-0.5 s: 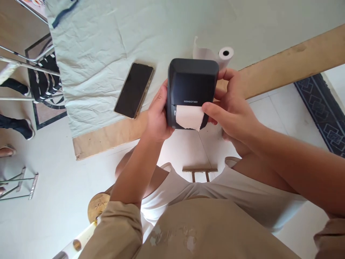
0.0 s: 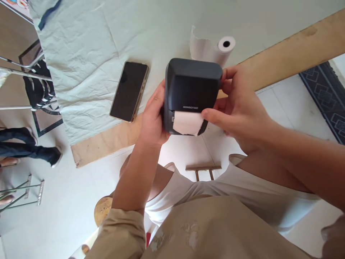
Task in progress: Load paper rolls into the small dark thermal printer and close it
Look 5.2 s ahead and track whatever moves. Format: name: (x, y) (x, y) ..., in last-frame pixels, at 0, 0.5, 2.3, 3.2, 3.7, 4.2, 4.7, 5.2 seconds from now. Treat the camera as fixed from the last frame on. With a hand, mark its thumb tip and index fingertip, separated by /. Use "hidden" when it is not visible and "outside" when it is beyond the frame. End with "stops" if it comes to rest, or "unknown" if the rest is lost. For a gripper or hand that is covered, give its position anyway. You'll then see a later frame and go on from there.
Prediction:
paper roll with wide black core: (188, 122) (196, 94) (254, 41) stops
paper roll with narrow core: (223, 50) (223, 50) (223, 50) (247, 82) (239, 87) (247, 65) (207, 76) (190, 90)
right hand: (195, 114)/(211, 88) (224, 44)/(261, 66) (247, 47)/(255, 0) (232, 84)/(232, 67) (228, 78)/(228, 72) (223, 86)/(224, 39) (206, 85)/(198, 70) (204, 89)/(197, 96)

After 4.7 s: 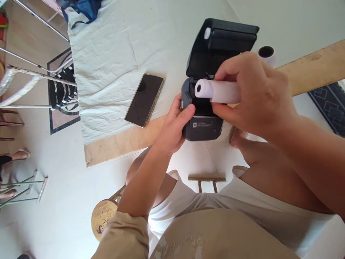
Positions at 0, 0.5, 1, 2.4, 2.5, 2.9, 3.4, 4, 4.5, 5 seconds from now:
small dark thermal printer: (203, 109) (201, 109) (201, 109) (201, 107) (201, 107) (200, 107) (199, 106) (202, 106) (200, 107) (194, 101)
paper roll with narrow core: (218, 91) (203, 102) (202, 109) (200, 130) (200, 131) (199, 130) (197, 129) (203, 104) (235, 92) (236, 77)
left hand: (197, 98)/(194, 93) (191, 97)/(191, 94) (199, 119)/(190, 94) (195, 101)/(187, 87) (193, 100)/(184, 86) (194, 102)/(190, 90) (171, 88)/(184, 93) (189, 95)/(195, 96) (182, 95)/(189, 96) (167, 92)/(184, 91)
right hand: (217, 98)/(211, 85) (216, 102)/(209, 108) (229, 84)/(243, 32) (207, 118)/(202, 79) (206, 118)/(202, 79) (202, 117)/(202, 79) (210, 122)/(213, 75) (214, 88)/(231, 85) (225, 99)/(232, 78) (220, 95)/(226, 77)

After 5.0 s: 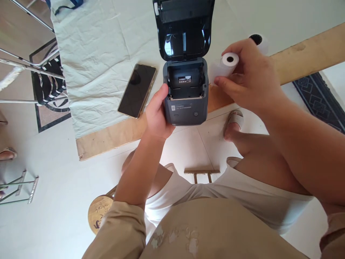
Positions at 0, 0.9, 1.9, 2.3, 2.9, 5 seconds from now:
paper roll with wide black core: (258, 44) (276, 31) (255, 64) (294, 2) (199, 83) (184, 116)
paper roll with narrow core: (226, 66) (222, 78) stops
left hand: (159, 81)/(176, 79) (160, 83)/(174, 83) (165, 79)/(184, 87) (173, 82)/(182, 83) (180, 83)/(185, 84) (163, 78)/(176, 92)
right hand: (212, 85)/(217, 67) (268, 53)/outside (192, 101)/(192, 77) (205, 75)/(193, 36) (211, 84)/(200, 90) (221, 86)/(219, 62)

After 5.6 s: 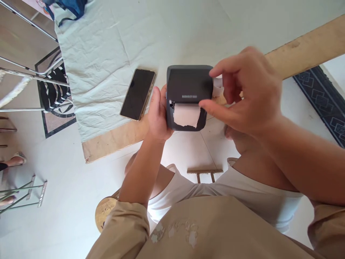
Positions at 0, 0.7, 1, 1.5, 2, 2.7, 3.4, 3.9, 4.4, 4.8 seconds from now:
paper roll with wide black core: (187, 114) (194, 98) (196, 91) (196, 98) (306, 25) (254, 53) stops
paper roll with narrow core: (218, 85) (218, 85) (218, 85) (218, 85) (218, 85) (218, 85) (216, 82) (238, 75) (214, 81) (195, 86)
left hand: (154, 76)/(176, 81) (182, 91)/(181, 86) (176, 88)/(176, 87) (181, 91)/(181, 85) (169, 87)/(178, 86) (170, 86)/(179, 83) (169, 88)/(177, 81) (171, 88)/(178, 86) (172, 88)/(178, 84) (176, 91)/(178, 84)
right hand: (198, 99)/(205, 83) (196, 100)/(201, 93) (216, 83)/(207, 69) (196, 106)/(202, 92) (292, 21)/(251, 39) (242, 66)/(257, 31) (210, 88)/(206, 75) (233, 87)/(233, 64) unknown

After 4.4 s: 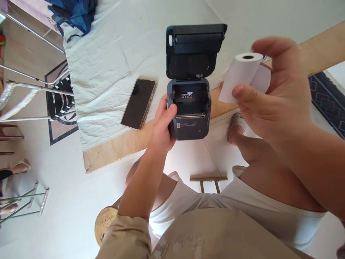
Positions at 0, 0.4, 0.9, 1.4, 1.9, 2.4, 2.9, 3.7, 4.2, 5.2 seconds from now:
paper roll with narrow core: (215, 93) (196, 99) (191, 97) (188, 106) (188, 105) (188, 109) (195, 114) (189, 129) (184, 126) (188, 107)
left hand: (173, 101)/(179, 94) (177, 104)/(180, 95) (179, 103)/(181, 96) (182, 108)/(177, 96) (182, 105)/(176, 95) (180, 105)/(176, 96) (193, 122)/(179, 91) (184, 105)/(179, 94) (174, 101)/(181, 94) (174, 99)/(178, 99)

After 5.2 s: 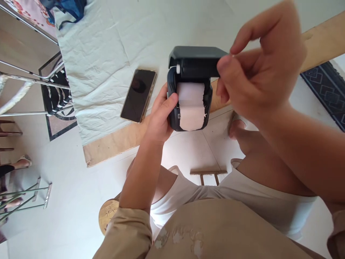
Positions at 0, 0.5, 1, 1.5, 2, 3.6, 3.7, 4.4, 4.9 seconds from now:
small dark thermal printer: (189, 97) (192, 99) (185, 94) (183, 94) (183, 94) (184, 94) (184, 94) (179, 103) (179, 105)
paper roll with wide black core: (265, 45) (265, 45) (265, 45) (265, 45) (265, 45) (252, 82) (250, 84) (248, 82) (229, 116)
paper roll with narrow core: (191, 96) (195, 97) (279, 34) (223, 74) (214, 82) stops
left hand: (176, 87)/(179, 88) (182, 88)/(183, 87) (166, 83)/(175, 79) (166, 78)/(181, 82) (164, 83)/(173, 78) (169, 82)/(177, 80) (169, 82)/(176, 81) (169, 86)/(168, 102) (199, 139)/(187, 107)
right hand: (222, 56)/(226, 60) (200, 98)/(197, 91) (244, 29)/(241, 46) (210, 91)/(212, 72) (265, 46)/(270, 2) (241, 96)/(245, 71) (239, 99)/(244, 77) (231, 92)/(235, 78) (217, 125)/(216, 119)

